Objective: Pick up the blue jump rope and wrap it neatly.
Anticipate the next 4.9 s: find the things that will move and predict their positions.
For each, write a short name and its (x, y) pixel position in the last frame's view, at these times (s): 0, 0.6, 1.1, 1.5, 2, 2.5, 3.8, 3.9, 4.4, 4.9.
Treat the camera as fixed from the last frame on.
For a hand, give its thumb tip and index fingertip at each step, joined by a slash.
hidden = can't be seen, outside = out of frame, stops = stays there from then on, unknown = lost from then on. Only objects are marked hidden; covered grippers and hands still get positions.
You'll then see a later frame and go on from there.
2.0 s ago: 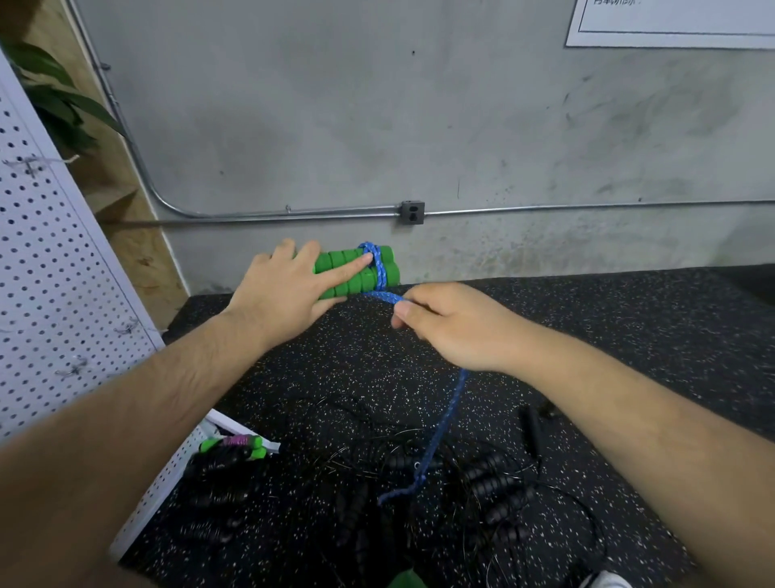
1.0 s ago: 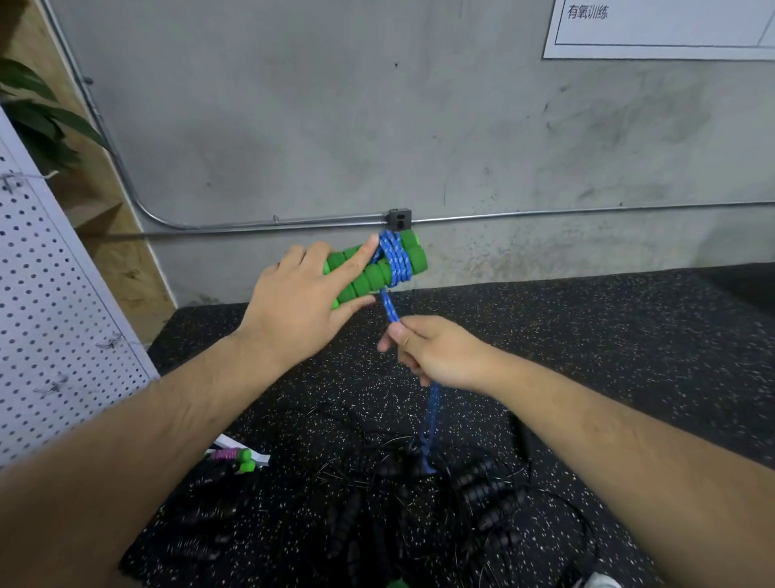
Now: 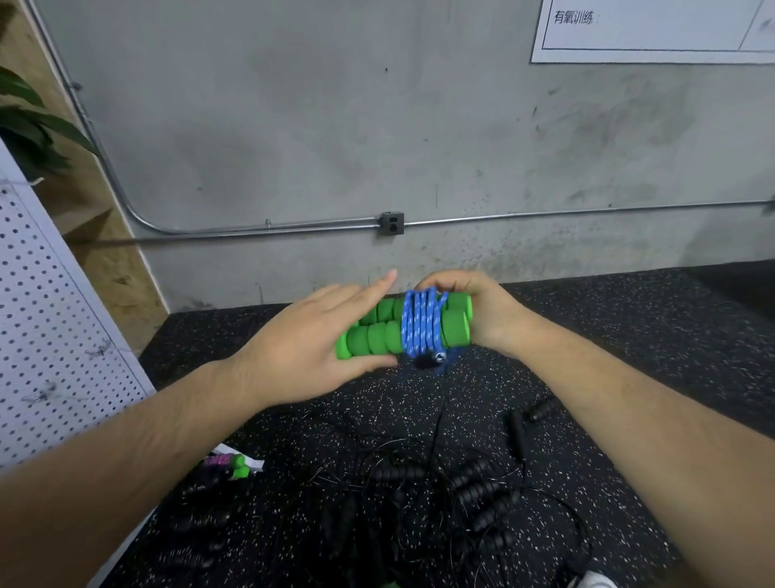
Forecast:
blue jump rope with green handles: (409, 325) (365, 250) (374, 244) (374, 245) (377, 245) (391, 241) (379, 237) (378, 240) (379, 256) (368, 273)
black jump rope with foam handles: hidden (373, 413) (434, 407) (436, 418) (416, 402) (429, 409) (405, 402) (410, 405) (387, 359) (391, 339)
left hand: (390, 360)/(389, 267) (362, 283)/(337, 217) (370, 279)/(344, 211) (371, 282)/(346, 213) (373, 283)/(347, 212) (388, 281)/(362, 208) (379, 272)/(349, 204) (378, 273)/(349, 206) (378, 289)/(354, 228) (368, 300)/(347, 244)
right hand: (425, 310)/(418, 306) (377, 363)/(369, 379) (387, 365)/(386, 367) (394, 350)/(399, 361) (402, 324)/(399, 330) (428, 368)/(399, 326) (441, 382)/(441, 385) (437, 388)/(436, 398) (428, 335)/(421, 351) (435, 302)/(422, 312)

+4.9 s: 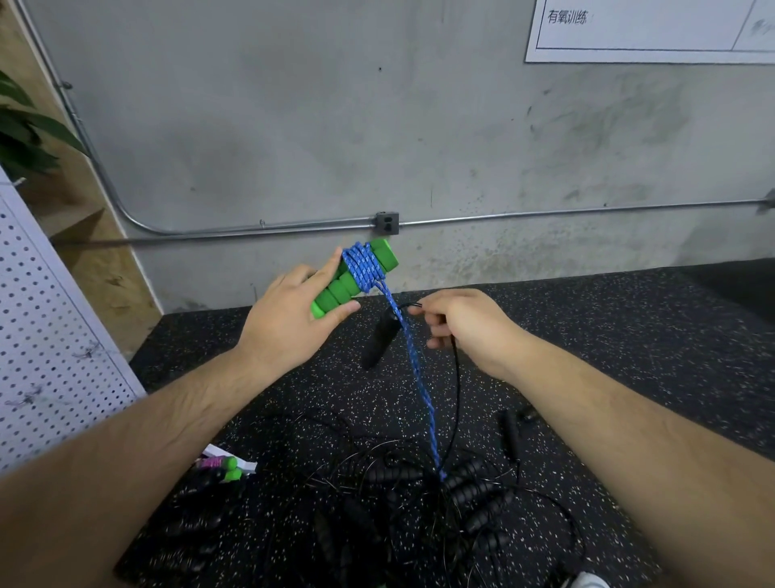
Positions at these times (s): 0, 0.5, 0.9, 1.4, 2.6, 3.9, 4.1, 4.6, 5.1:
blue jump rope with green handles: (356, 274) (346, 273) (340, 279) (337, 284) (355, 323) (421, 364) (408, 298) (341, 265) (334, 275)
black jump rope with foam handles: (380, 341) (381, 322) (415, 297) (433, 339) (361, 508) stops
left hand: (355, 302)/(335, 245) (347, 300)/(327, 247) (338, 302)/(320, 250) (338, 306)/(322, 255) (333, 346)/(357, 284) (372, 382)/(393, 317) (383, 334)/(374, 267) (347, 285)/(345, 252) (321, 289)/(332, 224)
right hand: (424, 303)/(411, 313) (431, 291)/(420, 296) (464, 267)/(454, 275) (444, 302)/(454, 311) (365, 321)/(389, 337) (407, 293)/(405, 304) (394, 335)/(399, 344) (344, 305)/(346, 305) (373, 282)/(369, 274)

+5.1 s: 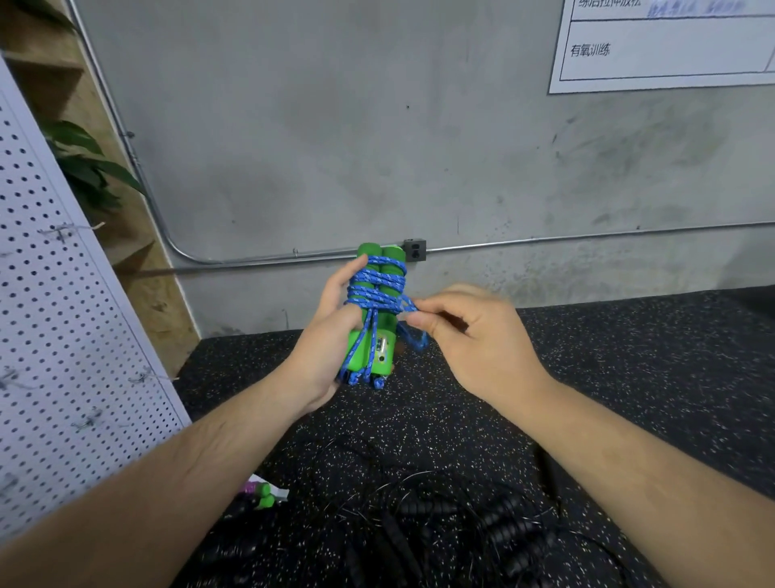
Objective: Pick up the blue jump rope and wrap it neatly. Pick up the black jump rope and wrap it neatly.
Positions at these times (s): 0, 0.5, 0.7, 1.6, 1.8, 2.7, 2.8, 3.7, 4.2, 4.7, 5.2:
blue jump rope with green handles: (377, 308) (387, 311) (385, 310) (395, 318) (393, 320) (402, 335) (401, 340) (383, 361) (287, 388) (227, 494) (194, 545)
left hand: (364, 322)/(375, 260) (382, 347)/(385, 268) (375, 346)/(381, 268) (392, 346)/(392, 269) (388, 343)/(387, 269) (410, 343)/(406, 308) (411, 342)/(403, 314) (381, 359)/(369, 340) (284, 408)/(290, 364) (206, 519)/(218, 480) (189, 567)/(182, 531)
right hand: (415, 315)/(410, 307) (406, 336)/(402, 337) (404, 331)/(400, 329) (403, 337)/(394, 332) (401, 330)/(394, 326) (415, 327)/(410, 324) (419, 324)/(416, 322) (392, 379)/(382, 327) (295, 411)/(297, 356) (232, 517)/(236, 469) (199, 565)/(201, 532)

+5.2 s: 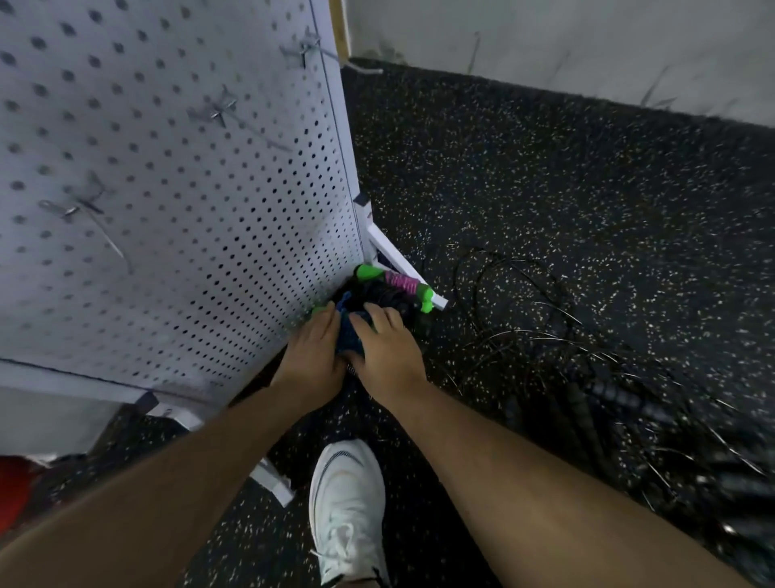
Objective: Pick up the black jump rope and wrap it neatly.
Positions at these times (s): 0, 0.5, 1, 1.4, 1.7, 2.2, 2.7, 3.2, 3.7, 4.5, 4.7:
blue jump rope with green handles: (348, 330) (374, 430) stops
black jump rope with foam handles: (581, 424) (577, 428) (573, 433) (571, 443) (573, 454) outside outside outside outside outside outside
left hand: (342, 350)/(335, 308) (517, 405)/(519, 366) (563, 465)/(591, 422) (559, 472)/(590, 437) (565, 470)/(603, 429) outside unknown
right hand: (353, 355)/(356, 319) (521, 397)/(520, 366) (566, 469)/(601, 444) (555, 481)/(597, 468) (597, 463)/(609, 466) outside unknown

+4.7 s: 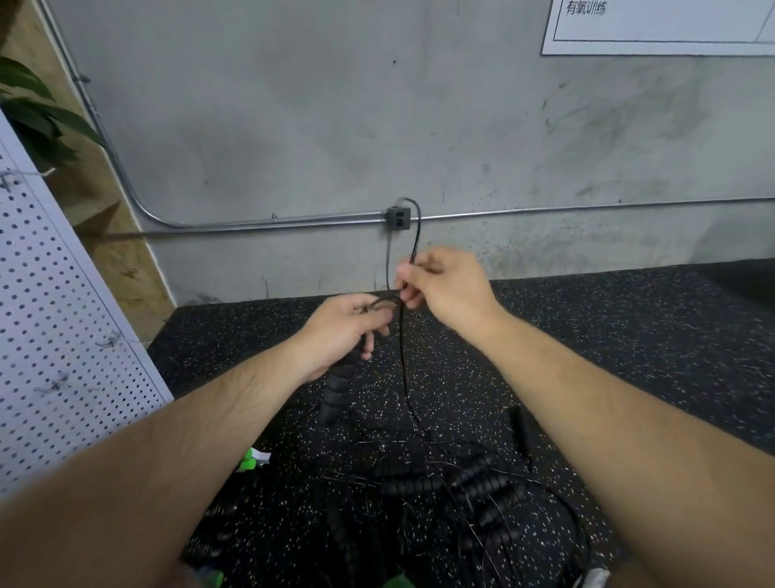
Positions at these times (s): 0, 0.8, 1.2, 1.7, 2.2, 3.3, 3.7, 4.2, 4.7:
black jump rope with foam handles: (340, 381) (342, 343) (318, 391) (332, 372) (286, 376) (379, 338) (382, 317) (393, 316) (378, 334)
left hand: (392, 317)/(395, 314) (374, 263)/(379, 270) (387, 325)/(391, 342) (392, 303)/(388, 310) (344, 314)/(335, 334) (357, 248)/(388, 268) (385, 312)/(394, 319) (396, 312)/(412, 316) (376, 268)/(390, 282)
right hand: (406, 265)/(402, 271) (382, 342)/(388, 357) (407, 266)/(405, 279) (401, 290)/(400, 301) (408, 294)/(419, 312) (377, 314)/(376, 322) (409, 260)/(407, 264) (402, 273)/(392, 287) (373, 365)/(368, 353)

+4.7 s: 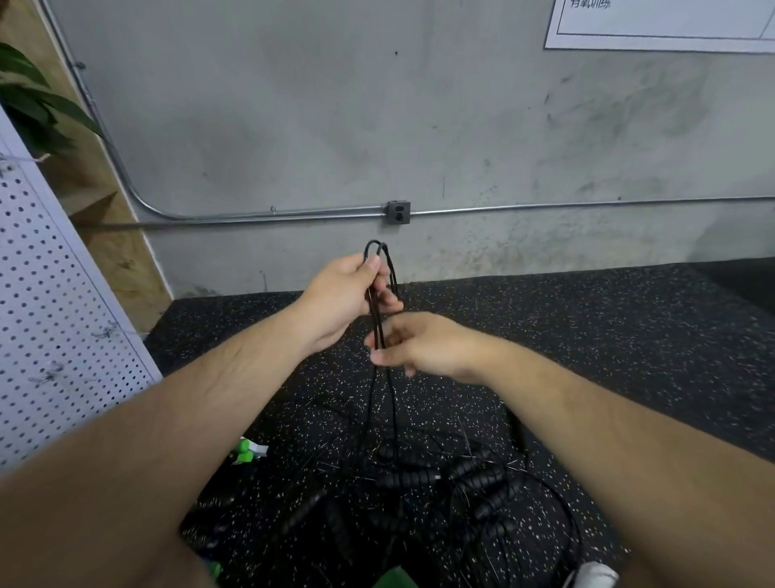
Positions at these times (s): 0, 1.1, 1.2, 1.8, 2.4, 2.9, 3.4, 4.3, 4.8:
black jump rope with foam handles: (378, 327) (393, 353) (385, 364) (402, 390) (398, 379) (383, 353) (391, 350) (392, 313) (389, 306)
left hand: (377, 260)/(390, 275) (380, 253)/(397, 254) (387, 285)/(404, 284) (400, 265)/(405, 278) (404, 318)/(409, 321) (385, 281)/(390, 291) (386, 277)/(394, 281) (362, 318)/(370, 265) (363, 325)/(360, 288)
right hand: (372, 358)/(368, 346) (390, 304)/(390, 312) (398, 277)/(398, 289) (383, 329)/(390, 334) (385, 268)/(396, 284) (387, 341)/(392, 319) (383, 308)/(392, 303) (402, 356)/(408, 306) (414, 330)/(416, 280)

